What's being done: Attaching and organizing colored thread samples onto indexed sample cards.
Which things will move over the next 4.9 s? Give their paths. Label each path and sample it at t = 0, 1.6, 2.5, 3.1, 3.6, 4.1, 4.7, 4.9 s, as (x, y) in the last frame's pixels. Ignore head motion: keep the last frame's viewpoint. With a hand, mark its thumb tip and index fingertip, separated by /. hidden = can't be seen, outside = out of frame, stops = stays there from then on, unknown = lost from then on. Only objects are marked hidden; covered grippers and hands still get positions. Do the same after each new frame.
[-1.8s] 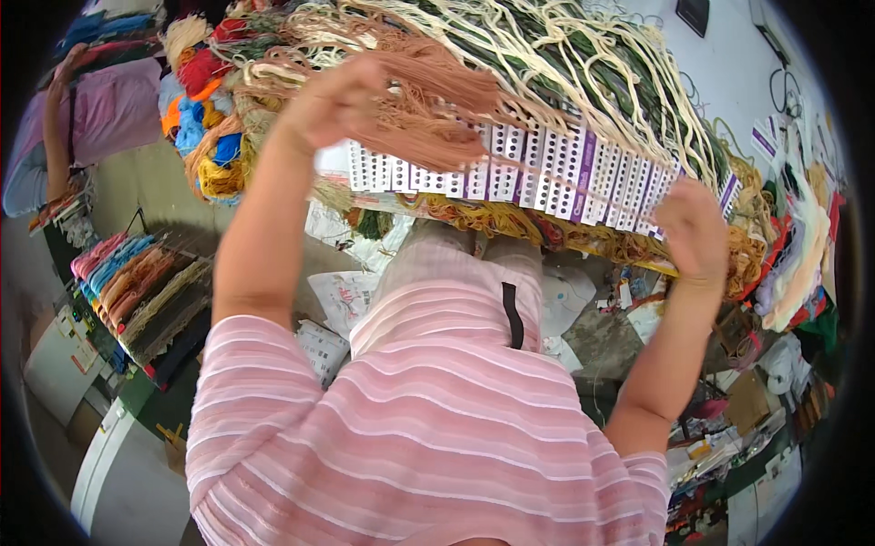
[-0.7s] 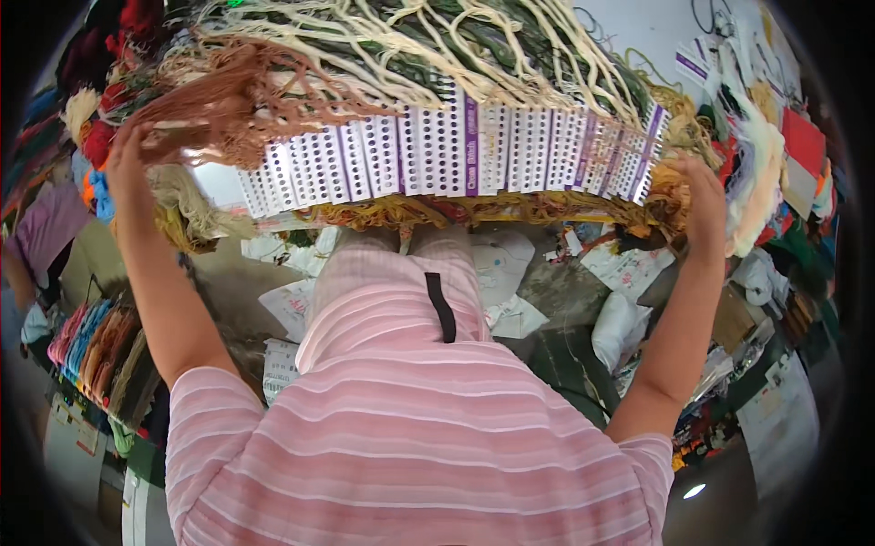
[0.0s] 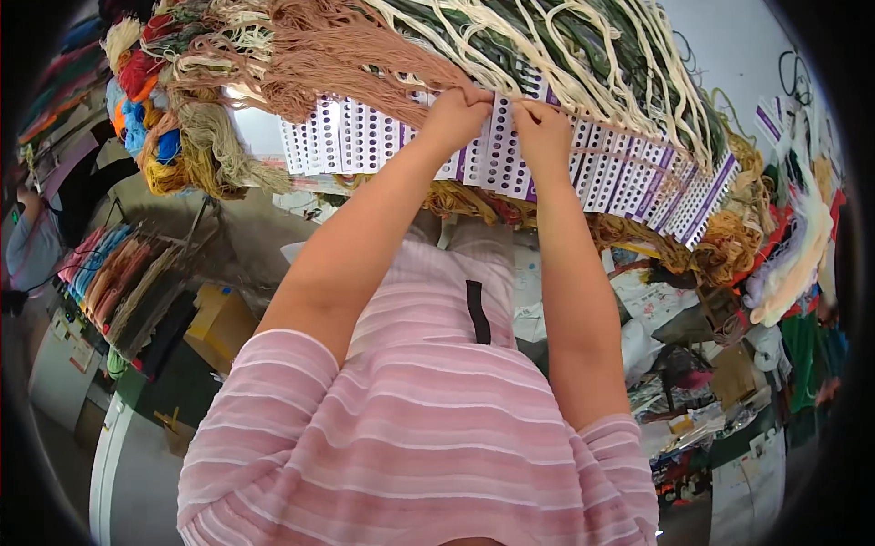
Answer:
pinkish-brown thread bundle: (349, 57) (285, 49) (271, 83) (253, 105) (264, 89) (268, 59) (378, 58) (390, 62)
left hand: (487, 106)/(493, 106) (234, 14)/(230, 16) (360, 110)/(403, 73) (316, 95)/(385, 83) (344, 127)/(410, 107) (109, 91)/(106, 99) (502, 108)/(508, 107) (514, 109)/(512, 116)
right hand: (516, 107)/(517, 105) (528, 109)/(529, 104) (406, 135)/(393, 120) (380, 154)/(378, 150) (405, 168)/(390, 152) (782, 318)/(786, 305) (522, 107)/(524, 109) (522, 116)/(527, 111)

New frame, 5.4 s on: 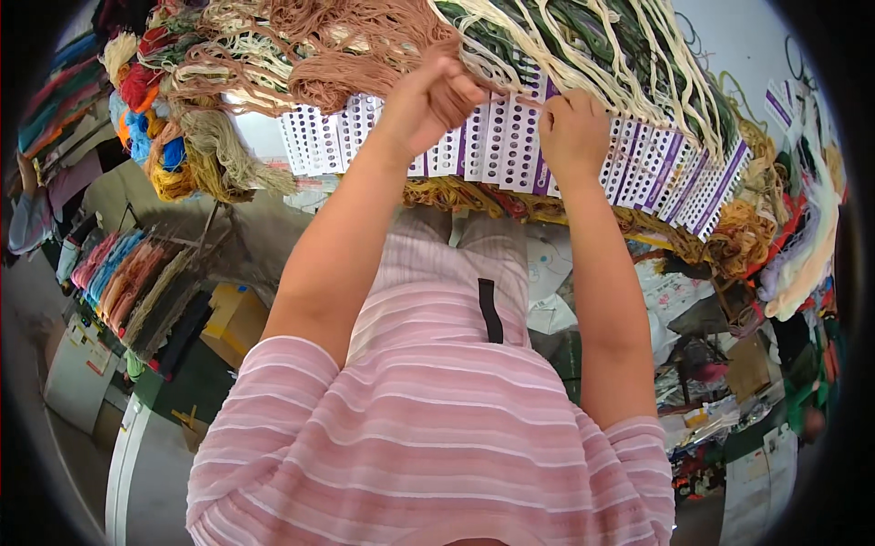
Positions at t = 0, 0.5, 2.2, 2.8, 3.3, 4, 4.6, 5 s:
pinkish-brown thread bundle: (362, 52) (368, 42) (349, 15) (377, 39) (377, 39) (364, 19) (320, 16) (277, 42)
left hand: (449, 64)/(458, 67) (348, 33)/(342, 13) (427, 27)/(417, 28) (505, 106)/(490, 96) (497, 95)/(485, 92) (419, 40)/(422, 49) outside outside/(347, 8)
right hand: (552, 111)/(555, 106) (540, 104)/(541, 94) (512, 113)/(534, 103) (528, 106)/(535, 103) (535, 115)/(544, 109) (502, 116)/(536, 95) (507, 121)/(540, 100) (494, 109)/(503, 98)

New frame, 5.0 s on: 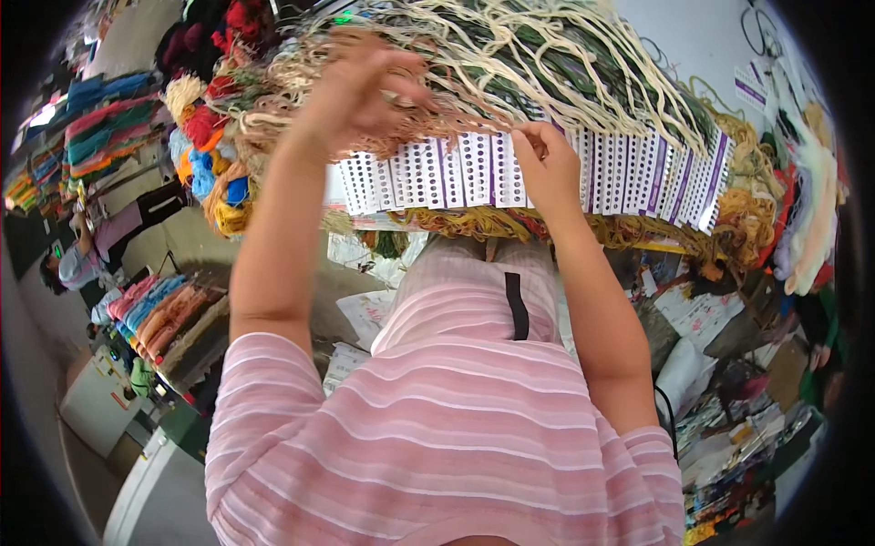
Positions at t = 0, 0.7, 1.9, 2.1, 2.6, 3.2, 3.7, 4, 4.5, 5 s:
pinkish-brown thread bundle: (369, 89) (364, 119) (361, 99) (365, 98) (420, 102) (416, 92) (428, 86) (411, 87) (447, 103) (436, 102)
left hand: (384, 61)/(412, 70) (405, 119)/(456, 115) (216, 108)/(216, 117) (303, 81)/(314, 89) (535, 144)/(538, 145) (481, 112)/(490, 119) (430, 94)/(426, 79) (362, 52)/(364, 43) (470, 104)/(523, 112) (474, 116)/(516, 105)
right hand: (512, 138)/(517, 131) (449, 156)/(435, 154) (809, 270)/(806, 255) (801, 246)/(796, 235) (550, 141)/(551, 143) (567, 145)/(568, 139) (563, 141)/(563, 135) (559, 135)/(560, 132) (510, 146)/(502, 142) (524, 155)/(506, 150)

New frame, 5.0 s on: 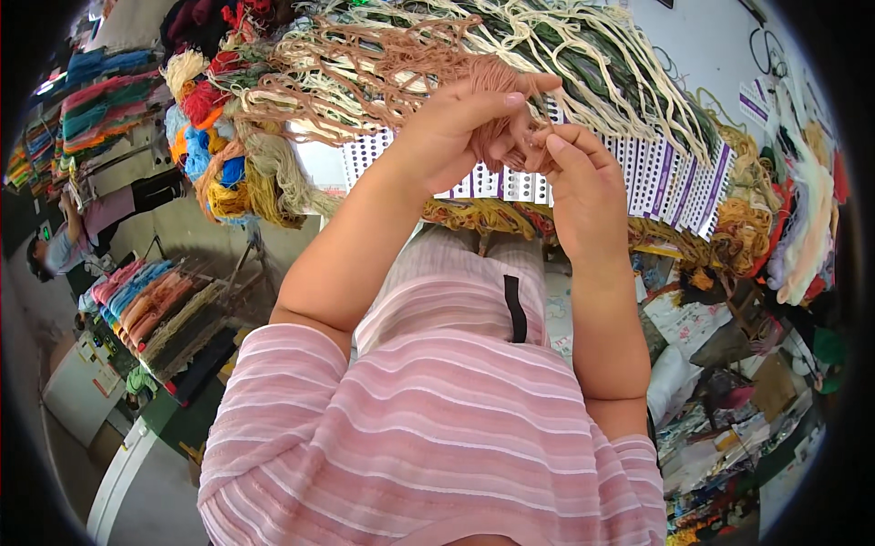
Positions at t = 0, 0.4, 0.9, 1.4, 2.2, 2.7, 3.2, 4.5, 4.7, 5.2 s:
pinkish-brown thread bundle: (472, 79) (482, 72) (499, 65) (505, 57) (433, 78) (479, 80) (474, 83) (450, 56) (487, 57) (549, 107)
left hand: (513, 95)/(549, 91) (540, 115)/(547, 71) (553, 110)/(563, 72) (553, 95)/(564, 65) (247, 54)/(250, 55) (579, 140)/(578, 143) (570, 140)/(565, 150) (385, 14)/(374, 2) (484, 47)/(488, 39) (581, 116)/(620, 133)
right hand: (557, 141)/(539, 134) (574, 137)/(557, 134) (565, 134)/(556, 130) (568, 130)/(564, 123) (785, 278)/(784, 266) (627, 150)/(621, 148) (580, 141)/(582, 141) (592, 138)/(590, 135) (599, 132)/(599, 128) (603, 161)/(591, 149)

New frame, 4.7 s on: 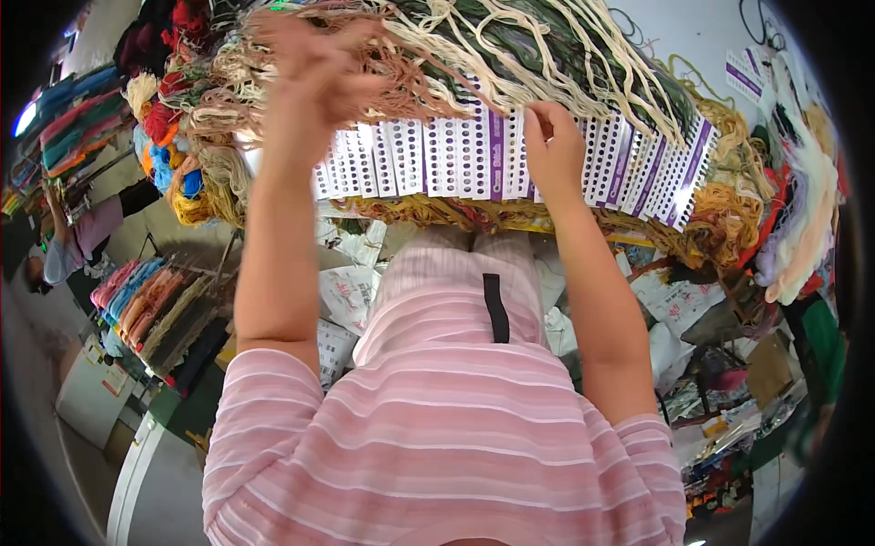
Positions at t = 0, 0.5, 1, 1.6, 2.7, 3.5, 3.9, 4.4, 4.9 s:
pinkish-brown thread bundle: (349, 66) (403, 116) (395, 120) (439, 117) (358, 80) (404, 80) (406, 74) (403, 75) (335, 68)
left hand: (342, 56)/(348, 45) (437, 122)/(498, 133) (467, 144)/(501, 142) (500, 128)/(532, 134) (303, 73)/(308, 71) (527, 122)/(522, 132) (470, 95)/(481, 97) (389, 69)/(387, 54) (357, 62)/(420, 32)
right hand: (525, 117)/(527, 112) (478, 171)/(466, 156) (515, 194)/(482, 175) (513, 161)/(504, 130) (755, 231)/(762, 211) (537, 127)/(536, 125) (565, 131)/(567, 123) (553, 122)/(553, 118) (534, 120)/(531, 106)

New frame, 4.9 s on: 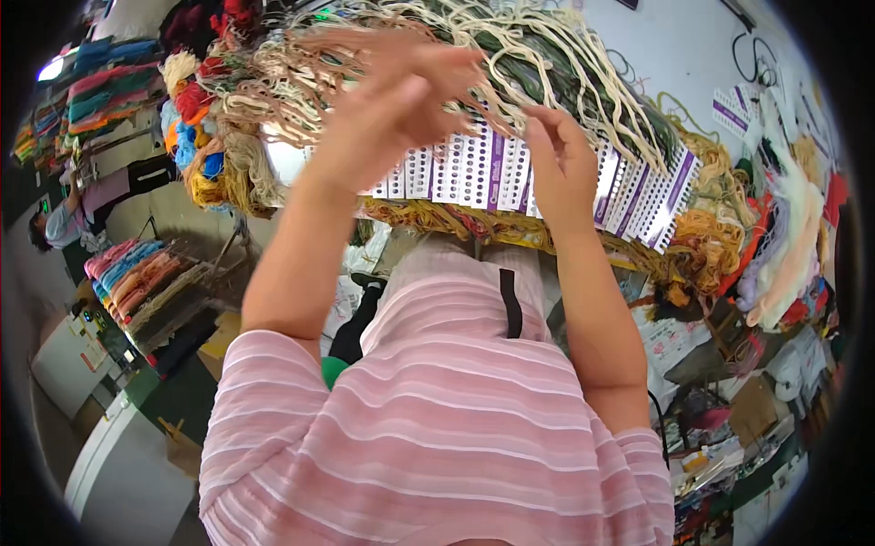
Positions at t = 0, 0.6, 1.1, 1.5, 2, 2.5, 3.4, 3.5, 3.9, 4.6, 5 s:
pinkish-brown thread bundle: (390, 66) (435, 105) (425, 120) (429, 123) (382, 96) (334, 74) (418, 89) (424, 88) (438, 91) (408, 61) (430, 97)
left hand: (407, 63)/(450, 51) (461, 119)/(506, 120) (463, 129)/(501, 129) (463, 128)/(505, 133) (200, 63)/(223, 38) (324, 68)/(343, 73) (514, 130)/(514, 139) (507, 126)/(509, 135) (544, 149)/(541, 145) (455, 64)/(495, 71) (464, 108)/(528, 126)
right hand: (528, 130)/(527, 120) (507, 161)/(493, 154) (497, 167)/(485, 160) (489, 171)/(484, 167) (793, 274)/(790, 261) (740, 240)/(745, 222) (560, 160)/(563, 148) (563, 161)/(565, 149) (558, 153)/(562, 148) (537, 130)/(535, 124) (515, 165)/(499, 156)

